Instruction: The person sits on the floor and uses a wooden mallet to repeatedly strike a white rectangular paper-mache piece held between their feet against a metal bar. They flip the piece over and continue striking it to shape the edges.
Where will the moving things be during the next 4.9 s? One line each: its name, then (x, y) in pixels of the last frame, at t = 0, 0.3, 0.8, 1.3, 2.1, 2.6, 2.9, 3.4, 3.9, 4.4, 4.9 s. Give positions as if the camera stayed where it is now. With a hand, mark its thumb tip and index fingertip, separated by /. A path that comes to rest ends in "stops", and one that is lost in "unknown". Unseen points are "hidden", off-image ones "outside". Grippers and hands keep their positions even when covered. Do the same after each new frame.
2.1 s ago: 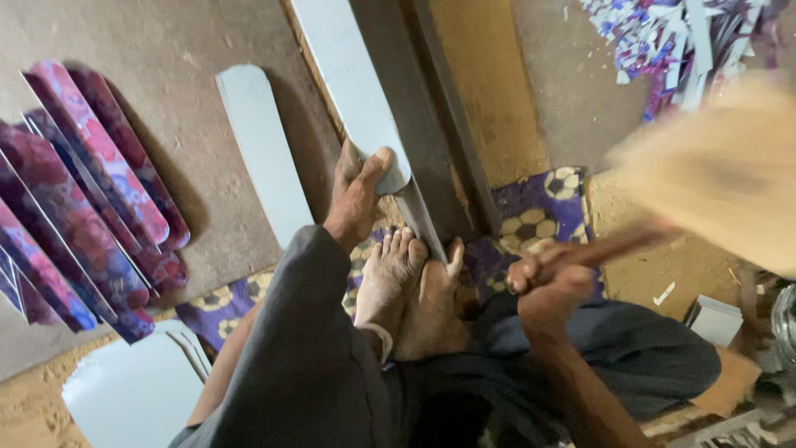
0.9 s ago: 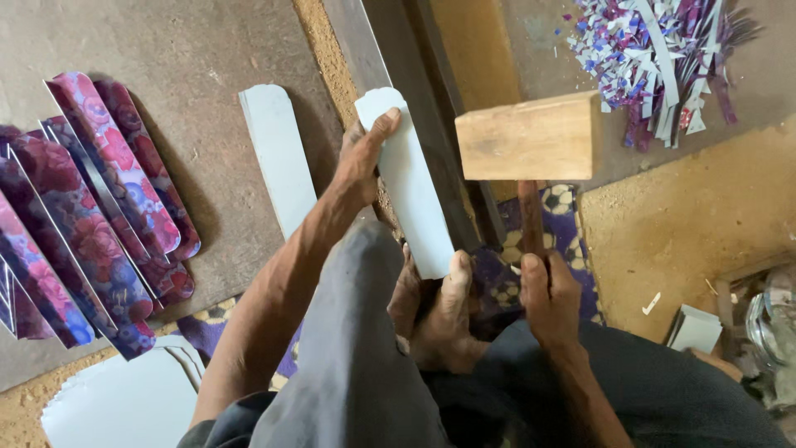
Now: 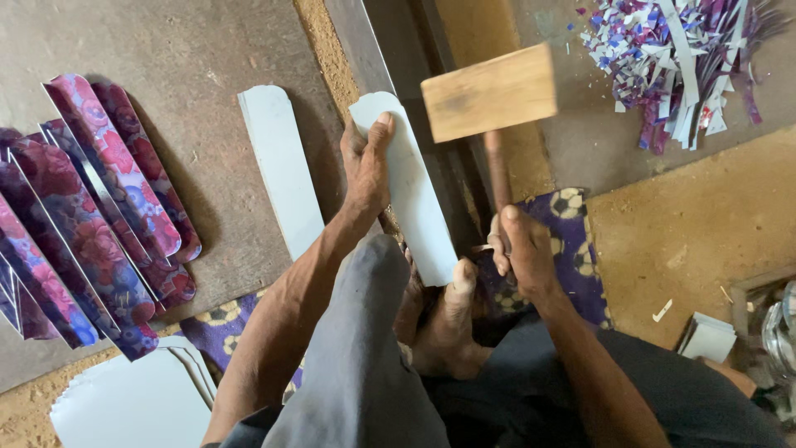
wooden mallet: (489, 97) (729, 258) (486, 140) (468, 105) (524, 124) (556, 180) (722, 273) (592, 156) (664, 154) (494, 182) (540, 160)
white strip with floral underside: (408, 189) (405, 189) (405, 187) (404, 189) (405, 186) (399, 182) stops
left hand: (387, 119)/(385, 105) (384, 119)/(382, 106) (383, 119)/(377, 105) (383, 122)/(382, 108) (401, 151)/(398, 150) (398, 162)/(388, 183) (396, 160)/(388, 179) (397, 163)/(389, 180) (394, 168)/(386, 184) (391, 163)/(391, 179) (393, 168)/(394, 181)
right hand: (516, 209)/(499, 234) (612, 251)/(578, 236) (516, 251)/(516, 259) (533, 200)/(517, 220) (515, 232)/(513, 234) (565, 270)/(559, 258) (587, 300)/(573, 284) (574, 272)/(553, 282) (565, 256)/(540, 263) (529, 284)/(521, 287) (541, 257)/(516, 276)

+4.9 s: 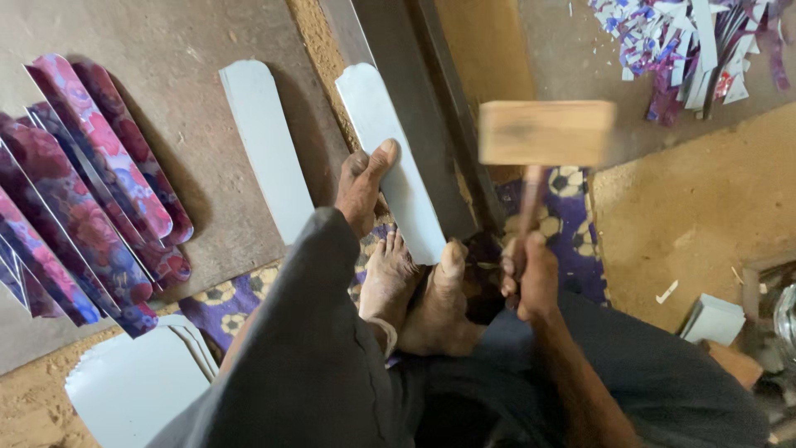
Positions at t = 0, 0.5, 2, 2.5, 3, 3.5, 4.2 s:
wooden mallet: (544, 136) (690, 112) (487, 150) (596, 105) (610, 147) (626, 119) (672, 260)
white strip with floral underside: (392, 164) (397, 163) (378, 131) (367, 115) (370, 114) (383, 133) (401, 121)
left hand: (389, 147)/(393, 160) (393, 150)/(399, 162) (402, 185)/(409, 192) (392, 166)/(400, 174) (392, 170)/(400, 179) (404, 185)/(414, 184) (413, 174)/(398, 176)
right hand: (542, 237)/(516, 257) (576, 220)/(539, 234) (521, 246)/(503, 268) (557, 222)/(529, 243) (552, 245)/(523, 261) (551, 230)/(521, 241) (537, 279)/(537, 282)

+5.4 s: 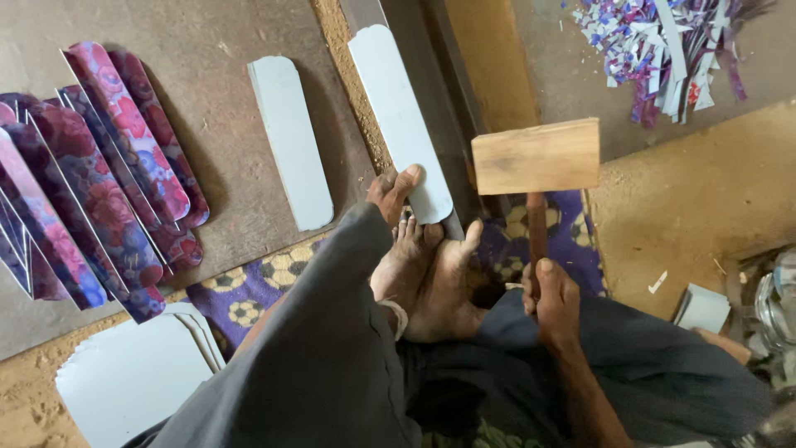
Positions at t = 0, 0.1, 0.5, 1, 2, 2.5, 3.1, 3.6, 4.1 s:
wooden mallet: (536, 159) (595, 164) (582, 154) (478, 142) stops
white strip with floral underside: (400, 124) (397, 126) (391, 136) (396, 158) (474, 138) (504, 225) (430, 164) (393, 250) (364, 232)
left hand: (414, 170)/(417, 173) (411, 174)/(417, 180) (406, 185)/(412, 189) (411, 206)/(418, 219) (468, 183)/(472, 161) (482, 216)/(478, 189) (442, 168)/(450, 125) (406, 241)/(410, 219) (433, 250)/(421, 188)
right hand: (557, 262)/(534, 278) (578, 262)/(544, 275) (557, 253)/(527, 273) (548, 221)/(518, 246) (487, 189)/(485, 172) (484, 204)/(485, 191) (509, 217)/(507, 196) (455, 235)/(455, 229) (447, 215)/(450, 210)

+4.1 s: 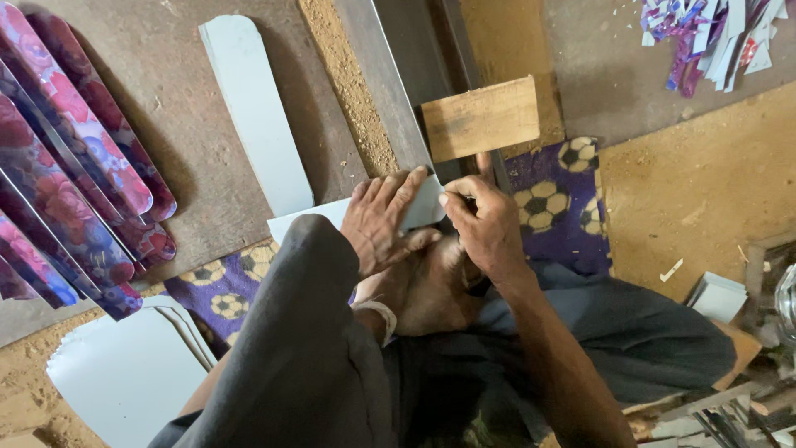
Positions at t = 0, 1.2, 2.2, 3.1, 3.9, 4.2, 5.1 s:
wooden mallet: (480, 121) (500, 124) (556, 144) (565, 153) (491, 156) stops
white strip with floral underside: (354, 214) (354, 215) (347, 213) (343, 215) (293, 155) (345, 201) (354, 217)
left hand: (429, 231)/(417, 165) (443, 226)/(420, 161) (432, 224)/(414, 162) (426, 228)/(407, 167) (289, 147)/(211, 60) (231, 169)/(202, 142) (417, 214)/(415, 183)
right hand: (444, 196)/(448, 190) (523, 243)/(501, 263) (567, 282)/(563, 283) (535, 280)/(526, 288) (444, 278)/(473, 234) (469, 244)/(470, 222) (450, 211)/(450, 198)

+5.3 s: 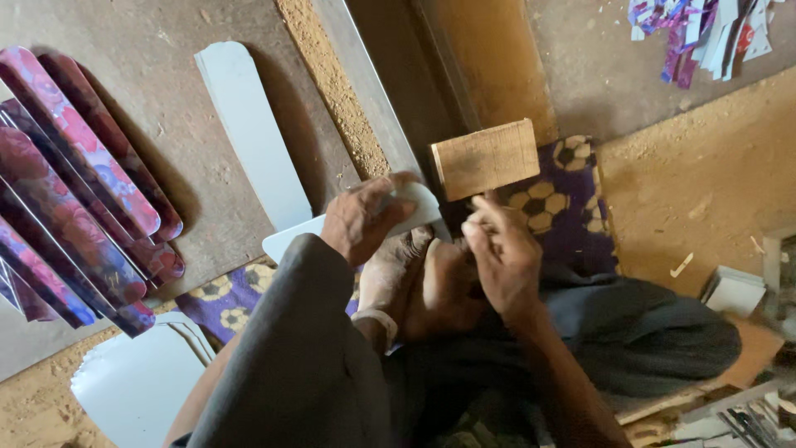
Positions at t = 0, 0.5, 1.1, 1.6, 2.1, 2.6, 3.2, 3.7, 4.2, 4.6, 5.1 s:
wooden mallet: (485, 161) (485, 158) (652, 167) (759, 228) (740, 175) (497, 153) (487, 151) (487, 151) (478, 155) (527, 149) (757, 341)
white strip with floral underside: (348, 224) (322, 203) (344, 215) (340, 215) (344, 214) (347, 210) (414, 149) (380, 114) (357, 108) (351, 79) (354, 83)
left hand: (413, 207)/(410, 187) (404, 180)/(406, 157) (406, 189)/(409, 166) (407, 191)/(407, 166) (405, 191)/(407, 162) (405, 186)/(404, 162) (368, 75)/(366, 74) (424, 219)/(425, 207) (387, 185)/(383, 177) (396, 171)/(394, 149) (402, 168)/(399, 150)
right hand: (471, 228)/(480, 201) (490, 266)/(490, 278) (585, 283)/(560, 278) (683, 300)/(644, 309) (615, 260)/(578, 275) (522, 258)/(520, 269) (458, 217)/(460, 197) (434, 182)/(427, 173) (486, 256)/(494, 242) (529, 253)/(527, 253) (694, 332)/(640, 298)

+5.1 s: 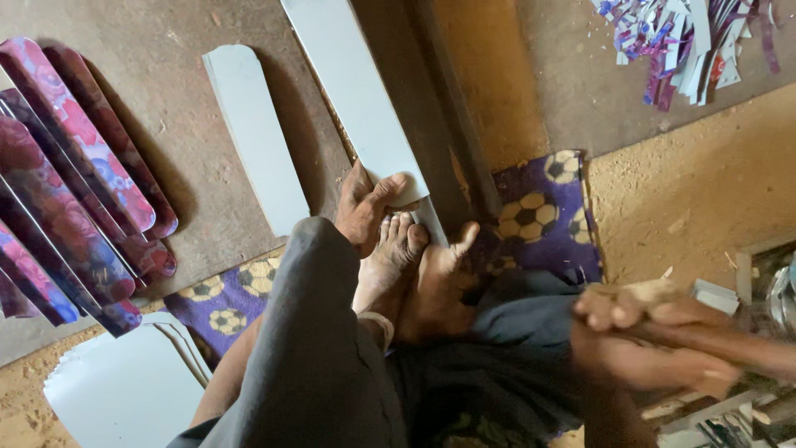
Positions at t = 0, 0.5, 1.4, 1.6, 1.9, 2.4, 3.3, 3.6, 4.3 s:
wooden mallet: (734, 348) (742, 341) (587, 149) (609, 171) (578, 186) (528, 53) outside outside (567, 14)
white strip with floral underside: (354, 93) (355, 93) (365, 92) (387, 126) (386, 129) (402, 143) stops
left hand: (398, 177)/(394, 160) (398, 178)/(394, 162) (407, 177)/(405, 166) (421, 210)/(415, 186) (415, 200)/(405, 180) (419, 96)/(355, 41) (421, 96)/(363, 40) (421, 100)/(365, 47) (390, 102)/(363, 49)
right hand: (676, 340)/(625, 308) (690, 336)/(619, 296) (552, 253)/(535, 272) (556, 283)/(528, 290) (541, 294)/(516, 303) (525, 172)/(506, 194) (601, 117)/(560, 133) (530, 109)/(518, 131) (544, 159)/(523, 172)

